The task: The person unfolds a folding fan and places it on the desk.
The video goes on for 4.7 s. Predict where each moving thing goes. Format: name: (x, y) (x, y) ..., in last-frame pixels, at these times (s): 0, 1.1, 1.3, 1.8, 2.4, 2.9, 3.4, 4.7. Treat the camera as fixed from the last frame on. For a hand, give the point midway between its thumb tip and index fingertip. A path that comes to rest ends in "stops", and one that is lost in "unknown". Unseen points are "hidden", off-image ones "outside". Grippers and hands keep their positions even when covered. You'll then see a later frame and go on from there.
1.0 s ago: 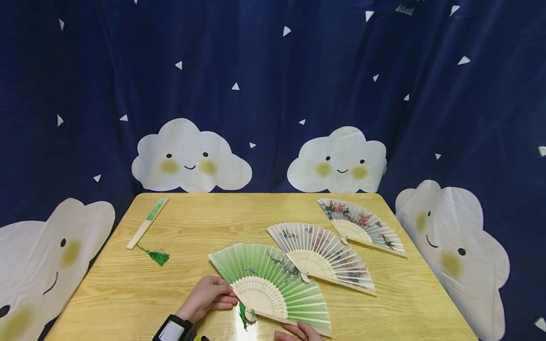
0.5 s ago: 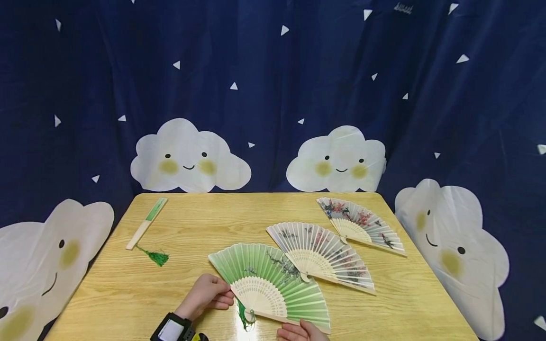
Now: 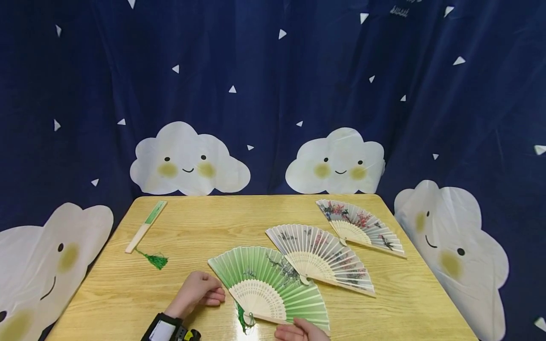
green folding fan with green tassel: (146, 225) (147, 225) (147, 225) (150, 223) (165, 220) (193, 200) (249, 210) (260, 224)
left hand: (223, 286) (137, 242) (138, 244) (137, 242) (158, 242) (187, 222) (237, 232) (261, 232)
right hand: (286, 322) (301, 293) (300, 296) (298, 299) (294, 288) (277, 253) (257, 225) (267, 236)

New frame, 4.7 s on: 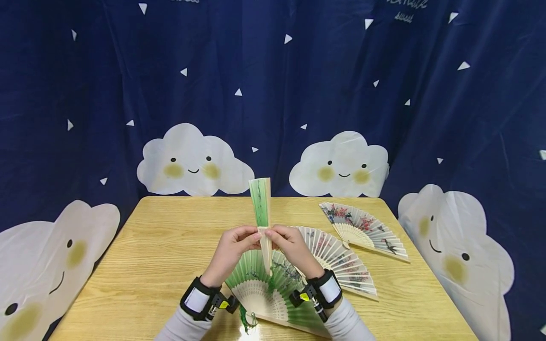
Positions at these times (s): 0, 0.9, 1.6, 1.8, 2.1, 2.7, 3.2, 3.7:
green folding fan with green tassel: (264, 224) (262, 189) (244, 194) (228, 195) (210, 200) (197, 217) (194, 227) (194, 228)
left hand: (264, 232) (240, 227) (226, 229) (214, 229) (200, 231) (191, 241) (188, 247) (181, 253)
right hand: (271, 236) (297, 223) (281, 217) (266, 213) (247, 210) (227, 219) (225, 225) (235, 224)

